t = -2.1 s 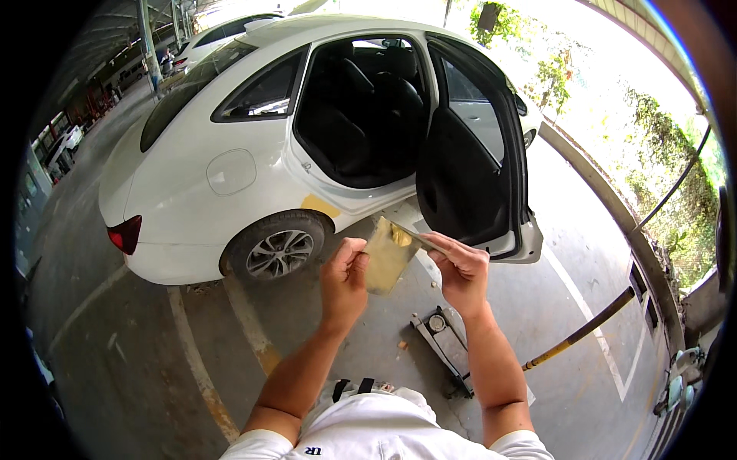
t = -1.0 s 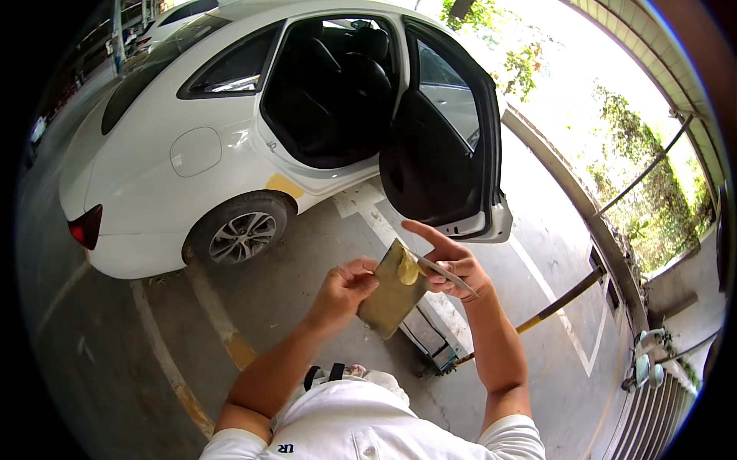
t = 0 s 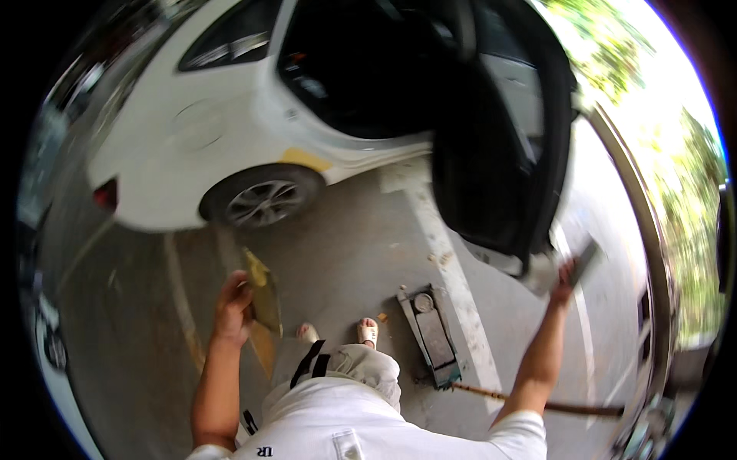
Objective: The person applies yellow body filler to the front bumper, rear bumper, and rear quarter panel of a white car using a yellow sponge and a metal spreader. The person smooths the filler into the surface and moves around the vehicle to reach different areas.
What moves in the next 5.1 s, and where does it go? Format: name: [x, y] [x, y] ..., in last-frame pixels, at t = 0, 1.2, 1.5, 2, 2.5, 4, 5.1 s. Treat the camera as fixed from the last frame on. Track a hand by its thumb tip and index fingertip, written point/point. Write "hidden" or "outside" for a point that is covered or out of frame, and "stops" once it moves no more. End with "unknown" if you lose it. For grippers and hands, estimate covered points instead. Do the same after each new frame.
flat plate with yellow filler: [264, 292] [226, 309] [214, 347] [212, 312] [283, 326] [204, 317] [195, 215]
gray metal spreader: [585, 261] [366, 161] [357, 159] [322, 202] [339, 336] [301, 254] [279, 206]
white rear car door: [504, 144] [384, 91] [381, 91] [290, 111] stops
left hand: [249, 290]/[248, 276] [216, 306]/[217, 299] [206, 344]/[204, 337] [204, 312]/[203, 305] [276, 320]/[278, 318] [190, 313]/[195, 307] [191, 209]/[194, 205]
right hand: [587, 247]/[583, 243] [371, 157]/[366, 165] [353, 151]/[346, 148] [315, 188]/[313, 197] [344, 329]/[341, 332] [309, 263]/[310, 249] [277, 223]/[281, 204]

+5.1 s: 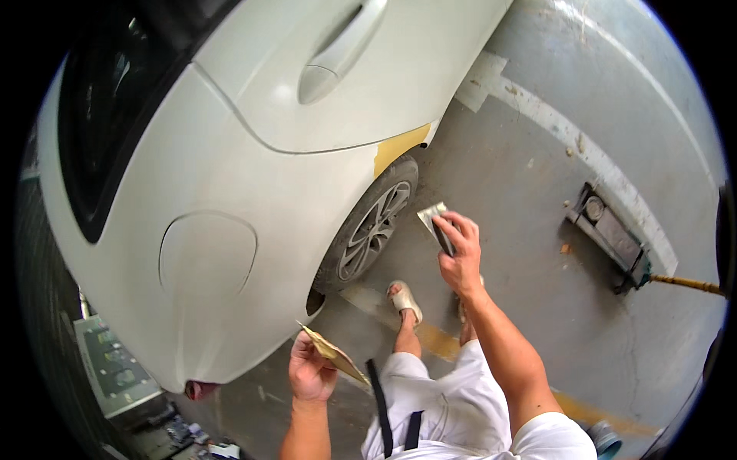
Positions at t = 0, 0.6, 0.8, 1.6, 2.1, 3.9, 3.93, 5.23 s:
flat plate with yellow filler: [334, 354] [339, 288] [338, 285] [362, 240] [349, 260] [279, 441] [279, 442] [158, 327]
gray metal spreader: [436, 227] [374, 154] [375, 151] [400, 228] [392, 161] [410, 255] [411, 258] hidden
left hand: [320, 350]/[317, 341] [330, 280]/[329, 276] [329, 275]/[330, 273] [343, 240]/[346, 234] [336, 251]/[336, 243] [279, 447]/[277, 443] [279, 447]/[277, 444] [156, 330]/[157, 328]
right hand: [452, 253]/[440, 222] [386, 177]/[372, 152] [386, 174]/[372, 150] [399, 245]/[390, 221] [388, 168]/[398, 154] [415, 257]/[414, 258] [415, 258]/[415, 259] [286, 303]/[290, 302]

